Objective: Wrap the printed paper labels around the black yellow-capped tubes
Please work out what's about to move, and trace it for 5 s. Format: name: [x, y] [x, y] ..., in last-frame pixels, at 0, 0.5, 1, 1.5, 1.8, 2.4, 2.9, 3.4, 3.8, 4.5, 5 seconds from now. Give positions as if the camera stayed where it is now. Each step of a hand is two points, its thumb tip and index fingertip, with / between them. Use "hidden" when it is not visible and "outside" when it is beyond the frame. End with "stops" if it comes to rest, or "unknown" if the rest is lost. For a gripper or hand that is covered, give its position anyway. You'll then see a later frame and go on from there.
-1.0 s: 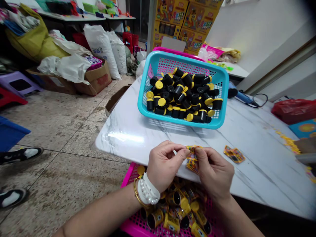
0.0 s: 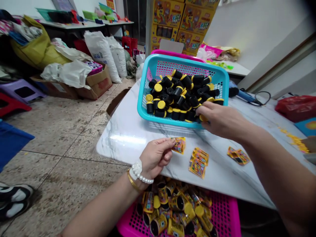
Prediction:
yellow printed label: [179, 145] [184, 143] [183, 145] [186, 147] [186, 150] [191, 159] [191, 160] [191, 160] [198, 169] [191, 160] [194, 165]
black yellow-capped tube: [201, 118] [202, 145] [211, 144] [199, 149] [198, 153] [197, 161] [194, 161] [194, 161] [201, 169] [194, 162] [196, 166]
left hand: [177, 141]/[175, 146] [180, 138]/[179, 143] [183, 140]/[180, 148] [183, 140]/[182, 146] [186, 143]/[186, 153] [197, 158]/[192, 153] [201, 165]/[198, 157] [196, 167]/[199, 159] [203, 160]/[197, 159] [201, 165]/[194, 160] [199, 162]/[197, 162]
right hand: [204, 121]/[197, 120] [201, 148]/[200, 139] [207, 149]/[211, 139] [200, 153]/[201, 144] [196, 158]/[199, 149] [194, 170]/[201, 156] [200, 171]/[201, 162] [198, 169]/[201, 160] [204, 171]/[201, 160] [197, 168]/[199, 160] [200, 174]/[202, 161]

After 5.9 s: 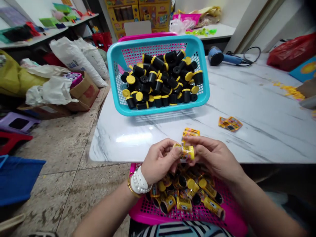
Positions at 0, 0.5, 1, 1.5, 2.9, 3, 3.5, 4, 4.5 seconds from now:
yellow printed label: [184, 153] [187, 183] [186, 182] hidden hidden hidden hidden hidden hidden
black yellow-capped tube: [187, 153] [191, 184] [188, 183] hidden hidden hidden hidden hidden hidden
yellow printed label: hidden hidden hidden [187, 143] [172, 141] [170, 140] [167, 134] [161, 129] [165, 130]
black yellow-capped tube: hidden hidden hidden hidden hidden hidden hidden [177, 104] [178, 128]
left hand: [184, 147]/[182, 152] [185, 168]/[183, 172] [184, 167]/[186, 183] [183, 179]/[178, 174] [176, 145]/[174, 144] [172, 142]/[172, 146] [164, 131]/[164, 134] [158, 126]/[157, 129] [163, 126]/[161, 129]
right hand: [191, 149]/[184, 142] [195, 181]/[191, 175] [193, 184]/[188, 180] [191, 148]/[188, 145] [178, 144]/[179, 153] [175, 144]/[176, 153] [169, 102]/[177, 98] [177, 108]/[179, 101] [182, 132]/[177, 122]

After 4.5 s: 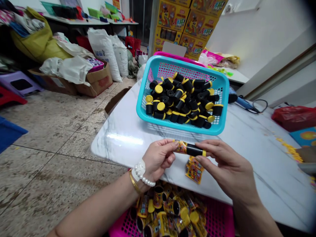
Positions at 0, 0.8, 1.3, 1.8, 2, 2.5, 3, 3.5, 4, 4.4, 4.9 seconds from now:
yellow printed label: [181, 147] [181, 147] [194, 158] [187, 163] [191, 164] [190, 171] [186, 168] [187, 169] [185, 166] [185, 164] [191, 170]
black yellow-capped tube: [196, 151] [194, 151] [205, 162] [194, 166] [194, 165] [193, 171] [189, 169] [190, 170] [189, 168] [188, 164] [194, 171]
left hand: [180, 142]/[177, 145] [180, 140]/[179, 145] [189, 152]/[185, 144] [206, 167]/[201, 164] [197, 160]/[190, 159] [198, 182]/[204, 160] [192, 172]/[193, 163] [193, 174]/[194, 166] [191, 166]/[189, 169] [192, 168]/[190, 163] [194, 158]/[188, 171]
right hand: [199, 156]/[197, 144] [196, 159]/[195, 146] [200, 169]/[210, 154] [198, 172]/[198, 161] [197, 172]/[199, 159] [197, 172]/[199, 164] [194, 173]/[197, 162] [195, 169]/[191, 162] [193, 168]/[190, 163] [190, 166]/[190, 159] [197, 172]/[193, 160]

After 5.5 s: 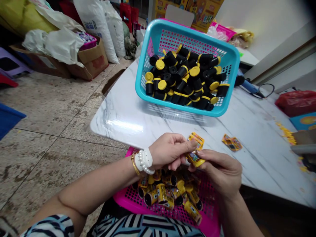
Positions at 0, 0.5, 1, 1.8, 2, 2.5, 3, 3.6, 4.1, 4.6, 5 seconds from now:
yellow printed label: [195, 158] [193, 164] [189, 174] hidden hidden hidden hidden hidden hidden hidden hidden
black yellow-capped tube: [197, 159] [196, 167] [190, 176] hidden hidden hidden hidden hidden hidden hidden hidden
yellow printed label: hidden hidden hidden [193, 150] [192, 149] [192, 146] [191, 145] [184, 140] [182, 137] [184, 132] [185, 137]
left hand: [200, 142]/[189, 153] [195, 143]/[190, 157] [199, 162]/[186, 168] [179, 183]/[178, 169] [182, 168]/[178, 164] [194, 154]/[185, 148] [187, 138]/[185, 143] [186, 144]/[185, 146] [179, 138]/[177, 141] [167, 129]/[164, 128] [178, 139]/[178, 139]
right hand: [197, 166]/[199, 156] [203, 173]/[206, 168] [194, 178]/[195, 173] [198, 155]/[195, 150] [197, 152]/[195, 153] [199, 150]/[198, 150] [195, 140]/[194, 144] [189, 144]/[188, 147] [188, 140]/[185, 141] [188, 132]/[186, 136] [189, 138]/[188, 138]

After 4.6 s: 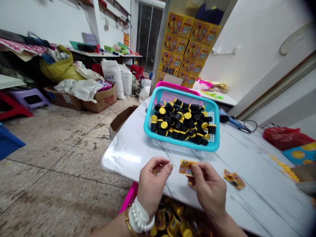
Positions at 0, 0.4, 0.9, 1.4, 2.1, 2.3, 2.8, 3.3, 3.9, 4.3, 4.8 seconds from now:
yellow printed label: [188, 168] [189, 173] [185, 171] [183, 172] [182, 161] [187, 163] [188, 165] [193, 166] [193, 177] [194, 182] [199, 184]
black yellow-capped tube: [188, 119] [188, 119] [188, 119] [188, 120] [204, 159] [203, 171] [200, 168] [201, 168] [199, 180] [197, 184] [201, 186]
left hand: [173, 165]/[170, 163] [184, 174]/[183, 174] [182, 177]/[176, 171] [186, 170]/[183, 173] [183, 159]/[181, 162] [187, 160]/[184, 162] [188, 160]/[187, 165] [186, 160]/[185, 163] [205, 174]/[202, 173] [201, 184]/[202, 177] [207, 192]/[205, 175]
right hand: [191, 168]/[189, 171] [192, 174]/[192, 174] [186, 175]/[185, 176] [188, 112]/[192, 117] [206, 160]/[208, 152] [206, 171]/[204, 164] [200, 169]/[196, 157] [199, 171]/[199, 162] [201, 187]/[204, 174] [202, 193]/[205, 180] [206, 190]/[208, 182]

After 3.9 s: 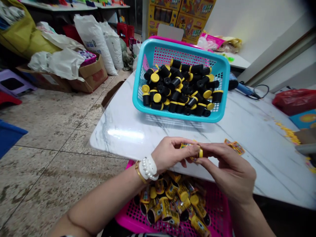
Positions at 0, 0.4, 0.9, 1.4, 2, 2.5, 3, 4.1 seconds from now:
yellow printed label: [190, 151] [191, 155] [196, 157] [193, 159] [191, 161] [201, 148] [204, 135] [193, 151]
black yellow-capped tube: [196, 153] [195, 156] [202, 157] [200, 162] [197, 162] [209, 149] [210, 133] [195, 155]
left hand: [203, 148]/[199, 146] [197, 157]/[199, 150] [204, 165]/[203, 148] [200, 174]/[208, 161] [195, 162]/[194, 157] [211, 159]/[206, 150] [210, 128]/[198, 137] [199, 119]/[192, 134]
right hand: [198, 159]/[202, 147] [198, 165]/[203, 154] [203, 163]/[206, 154] [198, 168]/[198, 161] [200, 167]/[200, 156] [208, 151]/[205, 146] [207, 136]/[205, 134] [199, 160]/[198, 155]

